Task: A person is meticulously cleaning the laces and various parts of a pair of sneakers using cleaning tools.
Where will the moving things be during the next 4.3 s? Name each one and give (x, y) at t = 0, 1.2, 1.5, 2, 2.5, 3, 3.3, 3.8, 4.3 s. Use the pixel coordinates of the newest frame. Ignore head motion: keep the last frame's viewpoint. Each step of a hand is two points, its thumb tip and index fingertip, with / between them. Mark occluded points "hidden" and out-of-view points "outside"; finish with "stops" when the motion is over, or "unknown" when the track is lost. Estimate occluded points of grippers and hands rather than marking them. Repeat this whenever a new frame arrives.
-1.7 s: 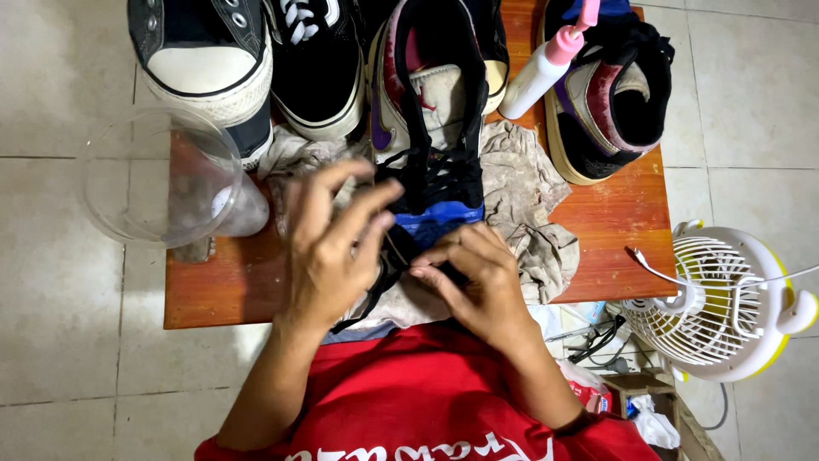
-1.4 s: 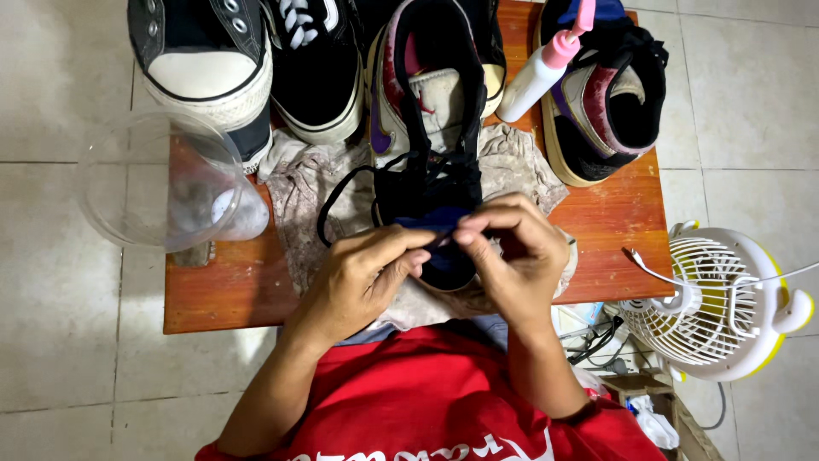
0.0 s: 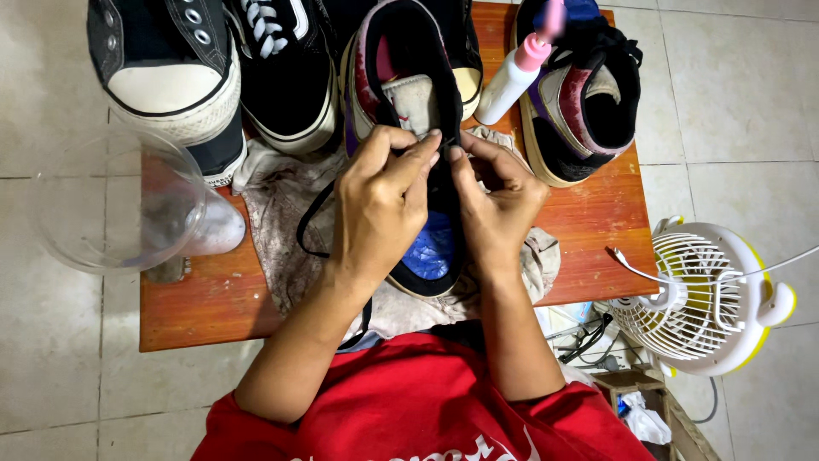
black shoelace: (444, 160) (450, 168) (450, 169) (498, 154) (468, 154) (529, 151) (475, 140) (469, 152) (488, 158)
left hand: (429, 150)/(443, 136) (443, 140)/(451, 141) (450, 146)/(456, 140) (451, 171)/(445, 138) (454, 184)/(444, 125) (458, 195)/(445, 122) (458, 192)/(444, 124) (452, 190)/(443, 123) (438, 169)/(419, 115)
right hand: (456, 149)/(463, 137) (456, 149)/(464, 135) (460, 149)/(464, 135) (616, 176)/(632, 164) (497, 169)/(496, 149) (668, 173)/(645, 174) (523, 144)/(522, 123) (488, 146)/(484, 148) (516, 163)/(518, 154)

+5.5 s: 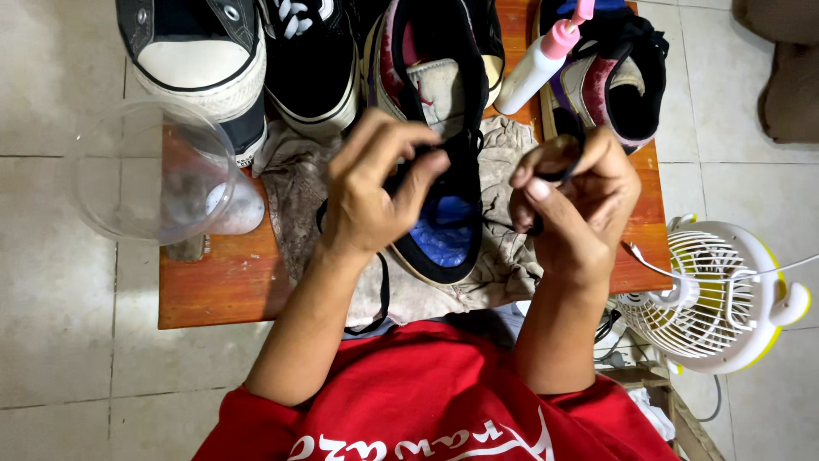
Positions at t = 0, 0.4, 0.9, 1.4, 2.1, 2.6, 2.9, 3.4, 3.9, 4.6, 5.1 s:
black shoelace: (550, 177) (490, 145) (435, 153) (422, 151) (414, 155) (410, 153) (408, 142) (410, 180) (418, 184) (388, 152) (424, 150)
left hand: (449, 169)/(435, 144) (426, 126)/(423, 123) (414, 134)/(387, 101) (410, 136)/(388, 91) (407, 134)/(386, 91) (394, 128)/(383, 95) (339, 147)/(362, 149) (368, 206)/(375, 187) (401, 162)/(406, 187) (366, 195)/(347, 205) (415, 126)/(407, 120)
right hand: (529, 180)/(563, 181) (490, 133)/(513, 81) (459, 118)/(460, 68) (430, 125)/(429, 120) (415, 122)/(412, 118) (411, 126)/(423, 115) (441, 140)/(455, 125) (433, 195)/(416, 187) (403, 286)/(377, 284) (434, 208)/(412, 213) (444, 174)/(435, 169)

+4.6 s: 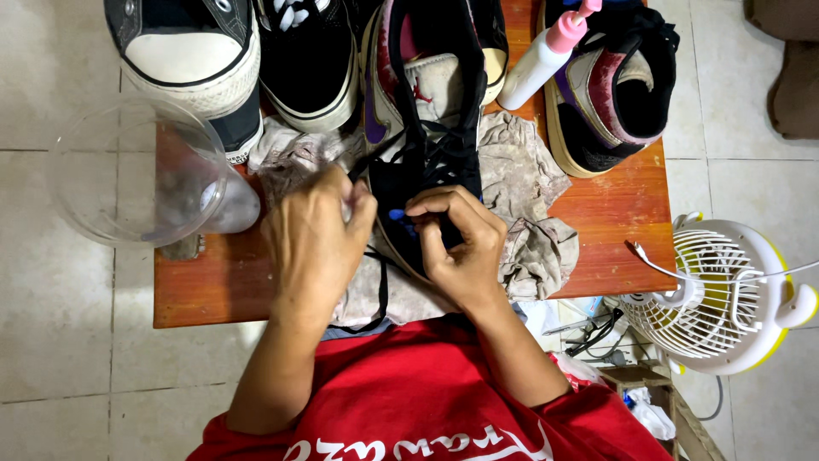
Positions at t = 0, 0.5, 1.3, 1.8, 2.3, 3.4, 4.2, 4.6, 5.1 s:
black shoelace: (384, 151) (422, 150) (409, 130) (421, 147) (419, 172) (426, 187) (462, 149) (463, 138) (464, 111)
left hand: (362, 194)/(342, 205) (412, 124)/(404, 118) (379, 128)/(378, 121) (413, 163)/(397, 148) (449, 267)/(454, 248) (413, 192)/(424, 124) (418, 198)/(481, 141) (458, 206)/(484, 85) (454, 105)/(465, 80)
right hand: (431, 209)/(408, 214) (442, 175)/(432, 169) (426, 120)/(423, 111) (441, 161)/(452, 157) (441, 224)/(438, 216) (432, 267)/(433, 259) (450, 176)/(495, 164) (456, 132)/(467, 137) (482, 114)/(502, 105)

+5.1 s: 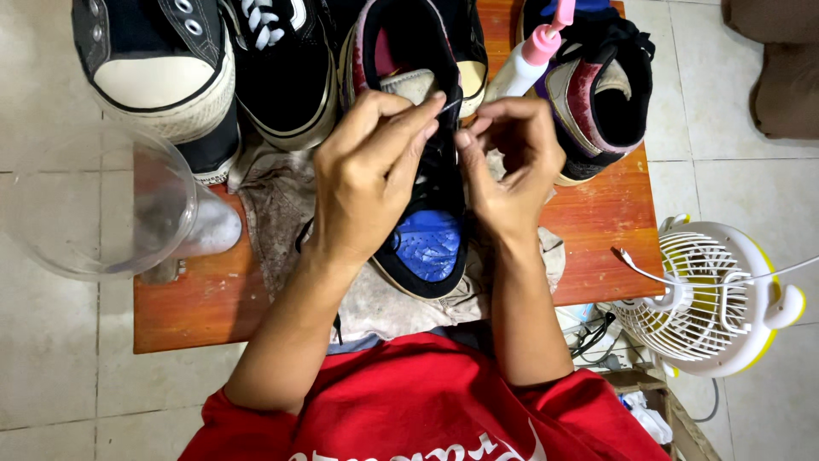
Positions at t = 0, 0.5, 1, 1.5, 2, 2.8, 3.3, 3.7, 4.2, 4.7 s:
black shoelace: (442, 128) (441, 149) (452, 149) (452, 149) (452, 150) (451, 151) (493, 138) (471, 146) (562, 203) (508, 204)
left hand: (432, 122)/(441, 98) (426, 119)/(437, 114) (432, 119)/(440, 123) (431, 120)/(443, 126) (438, 120)/(451, 126) (439, 125)/(458, 112) (448, 138)/(454, 93) (432, 163)/(454, 107) (396, 151)/(437, 112) (380, 122)/(406, 110)
right hand: (461, 130)/(481, 119) (441, 130)/(462, 121) (472, 126)/(473, 126) (474, 128)/(476, 124) (468, 129)/(469, 134) (466, 130)/(468, 124) (621, 146)/(616, 143) (482, 158)/(475, 175) (760, 355)/(711, 319) (731, 296)/(715, 302)

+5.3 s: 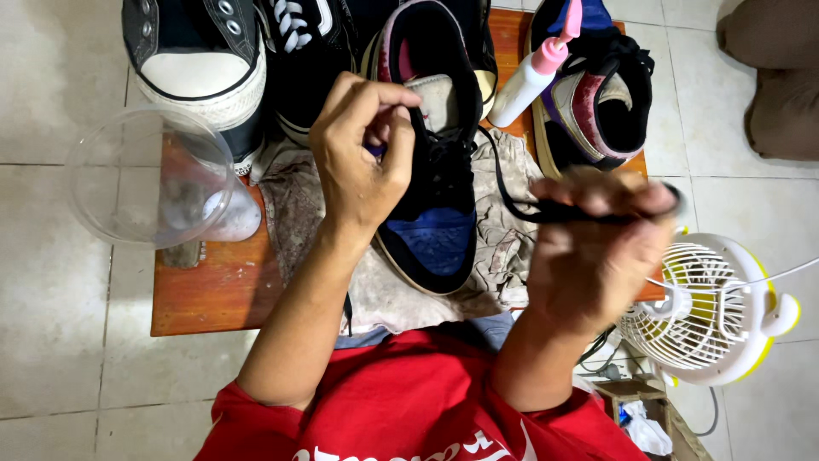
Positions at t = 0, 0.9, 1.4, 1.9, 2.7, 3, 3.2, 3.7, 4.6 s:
black shoelace: (509, 202) (498, 174) (445, 144) (446, 135) (470, 142) (473, 145) (434, 159) (497, 143) (495, 137)
left hand: (398, 112)/(417, 108) (460, 157)/(462, 160) (433, 122)/(436, 108) (408, 113)/(406, 117) (397, 126)/(389, 86) (401, 123)/(393, 89) (400, 121)/(395, 88) (387, 119)/(396, 86) (452, 163)/(459, 127)
right hand: (666, 217)/(633, 208) (598, 210)/(581, 215) (454, 142)/(463, 124) (486, 116)/(456, 108) (490, 152)/(479, 163) (491, 132)/(475, 128) (435, 125)/(465, 96) (497, 152)/(496, 161) (592, 142)/(517, 143)

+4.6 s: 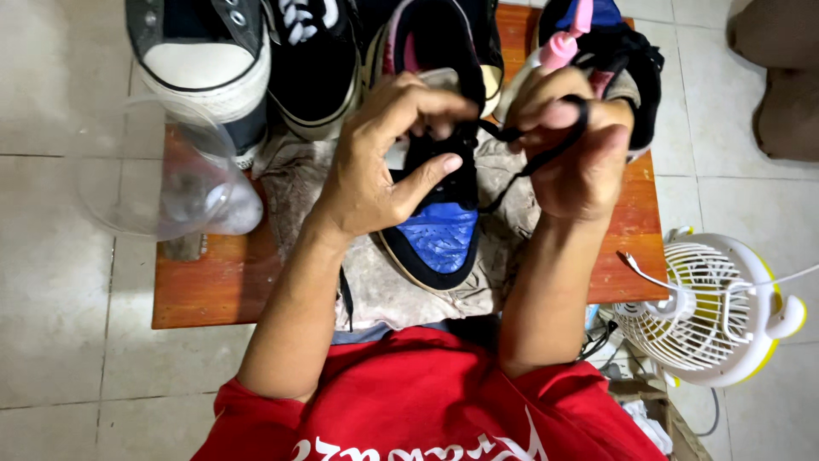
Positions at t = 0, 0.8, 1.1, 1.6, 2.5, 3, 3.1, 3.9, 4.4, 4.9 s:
black shoelace: (505, 133) (520, 159) (519, 192) (443, 132) (425, 133) (427, 137) (427, 135) (433, 145) (427, 144) (431, 137)
left hand: (462, 158)/(470, 123) (465, 173)/(403, 198) (449, 135)/(444, 146) (422, 106)/(409, 114) (416, 108)/(415, 108) (393, 113)/(394, 111) (382, 98)/(385, 101) (432, 115)/(385, 138) (426, 247)/(368, 248) (414, 123)/(395, 135)
right hand: (605, 138)/(528, 139) (716, 115)/(736, 77) (665, 108)/(721, 44) (452, 97)/(467, 72) (432, 107)/(425, 109) (451, 90)/(457, 73) (460, 87)/(467, 70) (467, 82)/(453, 69) stops

